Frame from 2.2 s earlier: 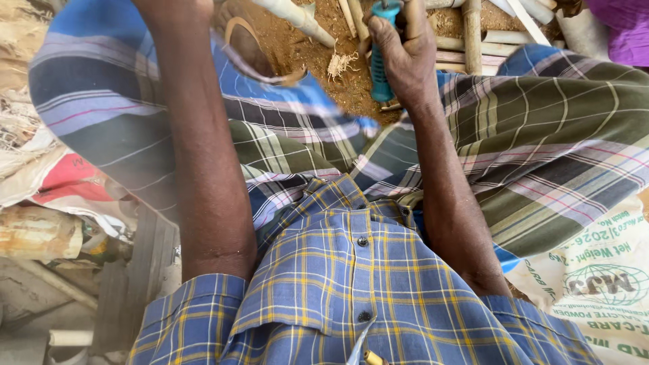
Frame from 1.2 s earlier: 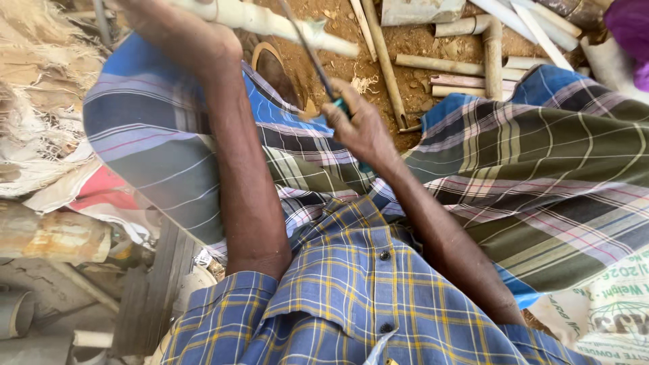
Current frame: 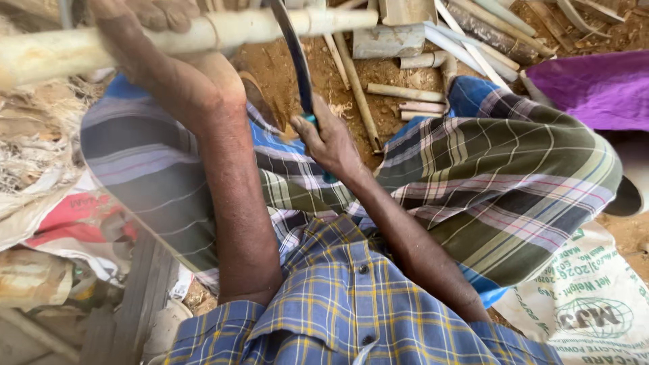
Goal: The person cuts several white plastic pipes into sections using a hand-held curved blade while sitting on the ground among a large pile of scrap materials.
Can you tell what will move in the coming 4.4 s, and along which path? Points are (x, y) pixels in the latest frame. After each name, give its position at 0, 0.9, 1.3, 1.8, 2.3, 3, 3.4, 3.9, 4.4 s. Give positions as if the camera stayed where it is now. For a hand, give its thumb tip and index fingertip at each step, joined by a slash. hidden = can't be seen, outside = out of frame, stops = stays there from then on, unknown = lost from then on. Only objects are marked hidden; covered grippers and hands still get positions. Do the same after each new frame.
curved sickle with teal handle: (304, 86) (297, 77) (310, 73) (312, 74) (317, 78) (404, 33) (443, 39) (477, 9) outside
long off-white plastic pipe with fittings: (203, 33) (198, 22) (177, 22) (187, 11) (169, 14) (273, 80) (377, 66) (392, 48) (355, 25)
left hand: (109, 4)/(142, 25) (115, 5)/(143, 27) (105, 14)/(128, 25) (143, 11)/outside (150, 26)/outside (249, 123)/(252, 87) (303, 167)/(290, 123) (362, 89)/(371, 53) (335, 57)/(359, 25)
right hand: (304, 113)/(305, 96) (295, 111)/(295, 95) (297, 112)/(302, 97) (300, 117)/(305, 102) (297, 118)/(304, 101) (378, 43)/(385, 17) (426, 29)/(420, 10) (419, 39)/outside (425, 1)/outside

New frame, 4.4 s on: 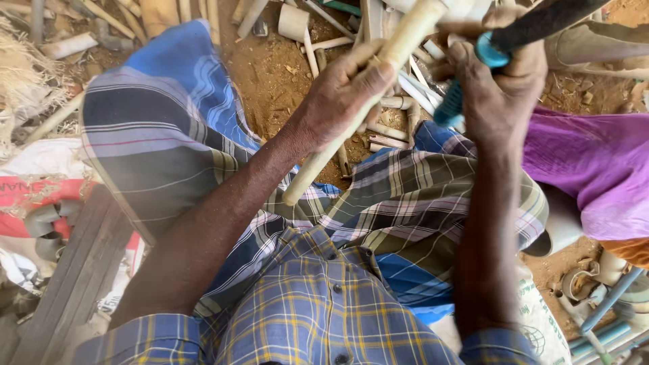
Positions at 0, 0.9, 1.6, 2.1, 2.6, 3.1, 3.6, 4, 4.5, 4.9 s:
curved sickle with teal handle: (522, 32) (401, 70) (437, 82) (415, 72) (405, 71) (457, 83) (402, 61) (454, 66) (408, 61) (454, 66)
long off-white plastic pipe with fittings: (398, 49) (354, 54) (373, 74) (354, 61) (351, 58) (378, 83) (351, 60) (369, 73) (349, 67) (366, 74)
left hand: (383, 69)/(394, 51) (334, 22)/(366, 54) (354, 53)/(373, 91) (339, 23)/(365, 49) (337, 23)/(365, 38) (371, 63)/(384, 86) (331, 24)/(360, 46) (355, 48)/(371, 78) (336, 27)/(363, 50) (352, 43)/(375, 60)
right hand: (461, 45)/(480, 29) (412, 102)/(425, 103) (482, 51)/(484, 58) (441, 67)/(450, 71) (394, 113)/(397, 105) (530, 19)/(525, 40) (403, 98)/(409, 89) (525, 18)/(509, 22) (408, 95)/(416, 90) (513, 31)/(497, 31)

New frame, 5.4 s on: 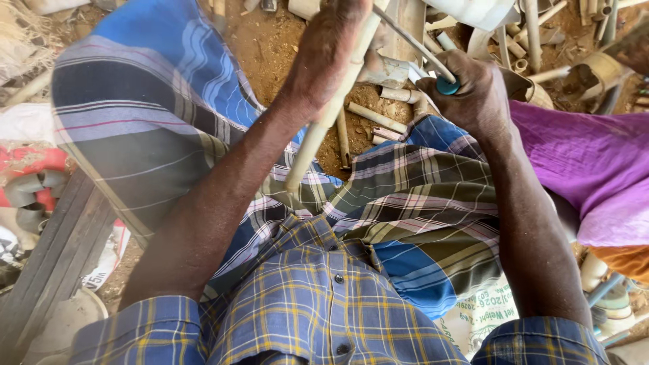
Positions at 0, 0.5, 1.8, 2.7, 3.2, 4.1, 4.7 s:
curved sickle with teal handle: (421, 50) (427, 62) (422, 53) (414, 52) (485, 30) (450, 38) (422, 43)
left hand: (351, 9)/(375, 40) (354, 14)/(378, 40) (342, 6)/(375, 31) (358, 13)/(372, 28) (371, 22)/(381, 32) (377, 18)/(387, 27) (365, 16)/(374, 30)
right hand: (426, 77)/(438, 73) (455, 57)/(456, 60) (425, 60)/(438, 53) (406, 78)/(413, 70) (511, 17)/(510, 29) (465, 30)/(461, 29) (420, 58)/(428, 52)

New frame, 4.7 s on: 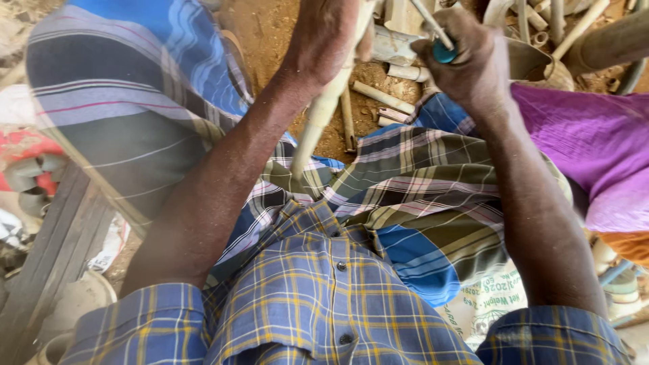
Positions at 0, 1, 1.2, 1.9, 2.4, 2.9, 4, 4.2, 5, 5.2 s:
curved sickle with teal handle: (430, 20) (470, 12) (443, 16) (438, 22) (491, 15) (445, 22) (460, 19) (468, 15) (450, 24) (445, 30)
long off-white plastic pipe with fittings: (357, 35) (358, 40) (345, 39) (347, 39) (365, 38) (360, 43) (362, 46) (357, 48) (342, 47) (343, 47)
left hand: outside/(378, 7) outside/(377, 11) outside/(367, 9) outside/(366, 13) (378, 3)/(380, 23) outside/(369, 24) (373, 3)/(373, 32) (365, 5)/(369, 33) outside/(359, 34) outside/(360, 34)
right hand: (427, 37)/(437, 30) outside (445, 18)/(449, 16) (424, 46)/(440, 44) (528, 8)/outside (459, 23)/(459, 18) (495, 15)/(490, 3) (497, 23)/(497, 4) (425, 67)/(438, 40) (418, 78)/(423, 51)

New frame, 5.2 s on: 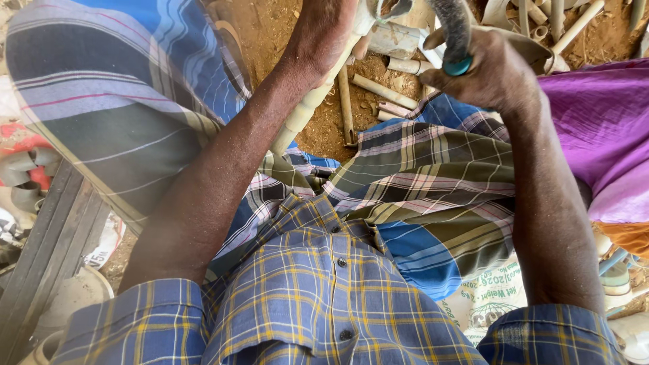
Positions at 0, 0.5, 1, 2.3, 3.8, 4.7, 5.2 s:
curved sickle with teal handle: (455, 26) (491, 7) (449, 29) (480, 7) (450, 23) (461, 22) (444, 25)
long off-white plastic pipe with fittings: (351, 43) (361, 46) (356, 38) (366, 35) (372, 35) (373, 39) (375, 41)
left hand: outside/(369, 30) outside/(386, 5) outside outside outside/(379, 28) (378, 6)/outside (380, 9)/outside
right hand: (426, 75)/(432, 47) (545, 3)/outside (415, 84)/(417, 62) outside (435, 48)/(444, 33) (456, 40)/(462, 24) (435, 49)/(439, 43)

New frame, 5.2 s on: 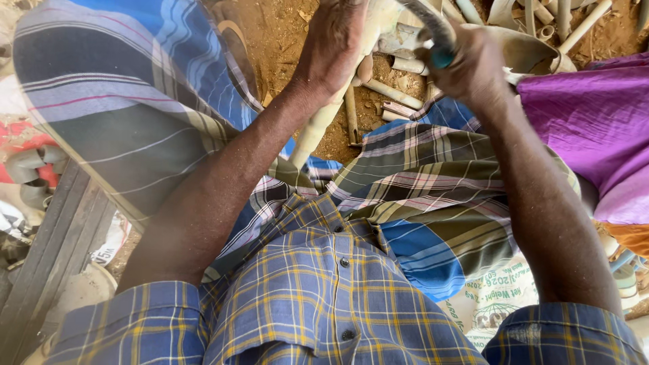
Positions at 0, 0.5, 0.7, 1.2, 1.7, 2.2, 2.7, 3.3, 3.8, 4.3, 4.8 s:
curved sickle with teal handle: (434, 24) (456, 25) (431, 31) (427, 34) (423, 36) (466, 18) (425, 39) (471, 18) (418, 32) (462, 15) (425, 26)
long off-white plastic pipe with fittings: (365, 43) (361, 40) (356, 44) (362, 49) (358, 44) (363, 48) (359, 51) (357, 46) (352, 44) stops
left hand: (367, 11)/outside (367, 15)/(372, 1) (371, 18)/(376, 4) (368, 24)/outside (362, 16)/(369, 19) (374, 33)/(374, 14) (363, 21)/(367, 31) (370, 30)/(364, 19) (341, 13)/(361, 42) (343, 4)/(357, 35) (344, 4)/(356, 40)
right hand: (426, 49)/(431, 42) (460, 28)/(457, 24) (417, 59)/(421, 45) unknown

